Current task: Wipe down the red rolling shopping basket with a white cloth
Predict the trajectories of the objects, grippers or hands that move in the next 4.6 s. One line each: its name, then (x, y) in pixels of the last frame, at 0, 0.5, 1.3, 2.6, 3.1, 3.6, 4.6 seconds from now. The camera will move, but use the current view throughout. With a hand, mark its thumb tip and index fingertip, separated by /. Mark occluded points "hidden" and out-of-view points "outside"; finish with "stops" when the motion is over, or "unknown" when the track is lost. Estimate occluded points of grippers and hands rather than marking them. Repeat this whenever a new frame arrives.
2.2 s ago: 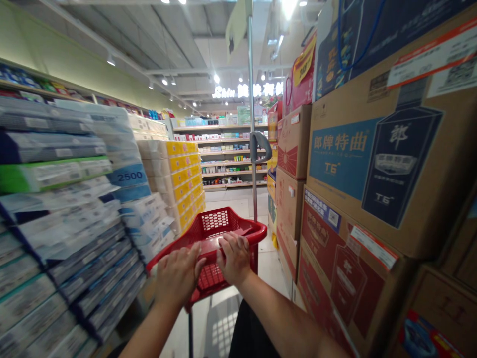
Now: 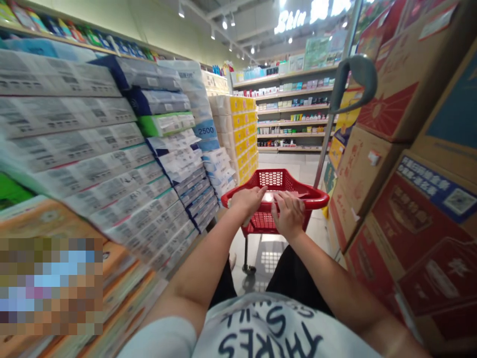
red rolling shopping basket: (271, 201) (272, 203) (280, 192) (281, 200) (283, 200) (285, 200) (278, 200)
white cloth: hidden hidden (275, 195) (269, 196) (272, 200) (276, 204) (271, 208)
left hand: (265, 190)/(258, 194) (255, 189)/(252, 193) (285, 246)/(296, 215) unknown
right hand: (274, 204)/(274, 195) (268, 206)/(267, 194) (274, 196)/(273, 191) (265, 193)/(271, 193) unknown

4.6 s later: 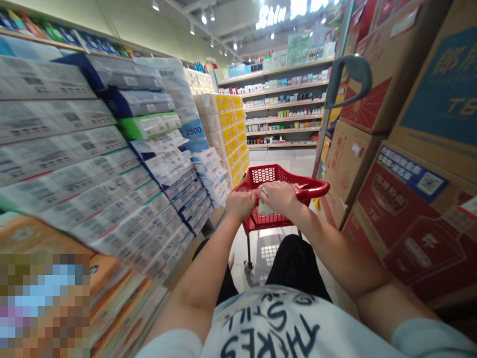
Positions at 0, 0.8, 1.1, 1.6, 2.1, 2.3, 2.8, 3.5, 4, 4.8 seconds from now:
red rolling shopping basket: (271, 197) (270, 198) (269, 198) (266, 200) (266, 200) (266, 201) (265, 201) (263, 201) stops
white cloth: (265, 205) (265, 208) (264, 208) (262, 210) (266, 208) (268, 210) (271, 206) (267, 207) (262, 214) (263, 208)
left hand: (255, 193)/(251, 200) (256, 194)/(251, 201) (255, 194)/(250, 200) (252, 194)/(248, 201) (252, 194)/(248, 200) (252, 194)/(248, 200) (250, 194)/(247, 200) (257, 193)/(253, 196) (248, 197)/(247, 198) (246, 197)/(246, 197)
right hand: (260, 193)/(265, 192) (260, 194)/(264, 190) (261, 197)/(263, 189) (260, 201)/(261, 190) (266, 199)/(266, 190) (268, 199)/(267, 190) (271, 200)/(272, 190) (270, 200)/(270, 190) (265, 208)/(263, 196) (266, 206)/(265, 196)

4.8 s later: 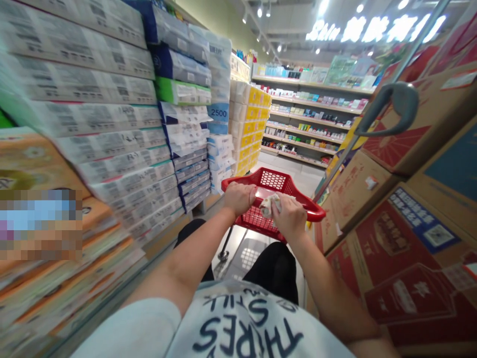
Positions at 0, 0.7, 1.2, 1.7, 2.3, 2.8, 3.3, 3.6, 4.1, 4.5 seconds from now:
left hand: (255, 190)/(253, 190) (253, 190)/(253, 190) (253, 189)/(253, 189) (253, 190)/(253, 189) (253, 189)/(253, 189) (253, 190)/(253, 190) (253, 189)/(253, 189) (255, 189)/(253, 188) (266, 189)/(266, 183) (268, 188)/(268, 186)
right hand: (272, 205)/(274, 195) (274, 200)/(277, 191) (272, 205)/(274, 192) (271, 207)/(272, 194) (278, 209)/(278, 195) (280, 209)/(283, 196) (277, 206)/(282, 193) (279, 212)/(276, 197) (272, 207)/(272, 192) (273, 207)/(273, 192)

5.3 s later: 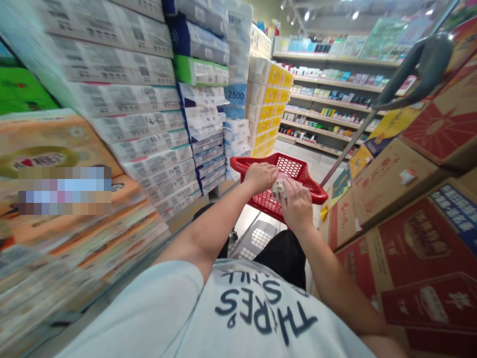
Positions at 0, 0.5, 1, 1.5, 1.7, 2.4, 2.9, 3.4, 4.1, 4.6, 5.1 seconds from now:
red rolling shopping basket: (279, 186) (280, 188) (280, 187) (280, 188) (281, 187) (280, 187) (280, 185) (279, 187) (276, 182) (272, 183) (269, 183)
white cloth: (279, 191) (281, 187) (283, 184) (277, 191) (286, 185) (278, 186) (280, 185) (285, 188) (265, 180) (249, 185) (243, 180)
left hand: (278, 173)/(280, 171) (279, 174)/(279, 172) (279, 176)/(280, 173) (278, 176)/(280, 173) (279, 175)/(280, 174) (277, 176)/(279, 173) (277, 178)/(279, 172) (274, 173)/(277, 171) (269, 169)/(271, 168) (254, 163)/(258, 165) unknown
right hand: (284, 191)/(285, 179) (284, 188)/(287, 179) (287, 186)/(288, 182) (285, 193)/(280, 182) (291, 187)/(289, 177) (284, 188)/(284, 183) (286, 189)/(286, 178) (292, 186)/(294, 186) (273, 184)/(274, 176) (254, 186)/(254, 179) (251, 185)/(252, 180)

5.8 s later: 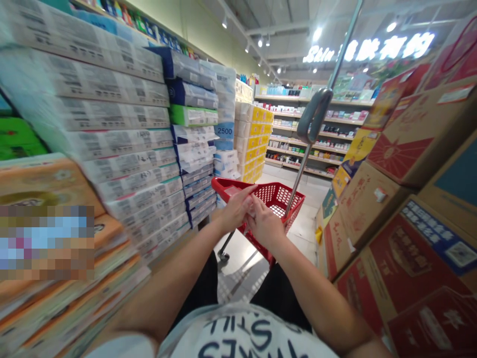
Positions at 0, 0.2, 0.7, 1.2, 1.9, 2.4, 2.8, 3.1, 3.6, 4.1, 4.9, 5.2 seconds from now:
white cloth: (250, 211) (266, 212) (247, 215) (253, 216) (257, 233) (256, 202) (246, 222) (238, 238) (240, 243) (246, 248) (252, 249) (248, 249)
left hand: (251, 199)/(257, 188) (263, 225)/(268, 206) (237, 213)/(241, 208) (253, 217)/(256, 208) (265, 217)/(267, 212) (261, 219)/(264, 208) (261, 210)/(263, 206) (266, 207)/(263, 213) (266, 209)/(264, 212) (267, 214)/(266, 210) stops
right hand: (249, 213)/(251, 197) (268, 205)/(262, 194) (258, 213)/(254, 208) (267, 212)/(263, 202) (267, 219)/(263, 215) (265, 215)/(262, 212) (266, 213)/(262, 213) (268, 214)/(264, 215) stops

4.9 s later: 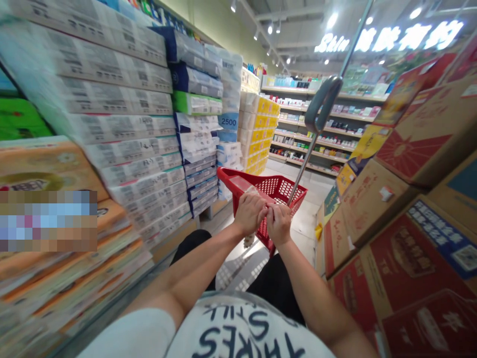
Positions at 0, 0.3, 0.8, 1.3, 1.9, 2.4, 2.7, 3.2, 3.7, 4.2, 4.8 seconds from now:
white cloth: (249, 240) (245, 240) (253, 237) (247, 234) (250, 234) (245, 233) (248, 233) (242, 236) (246, 232) (246, 229) (249, 239)

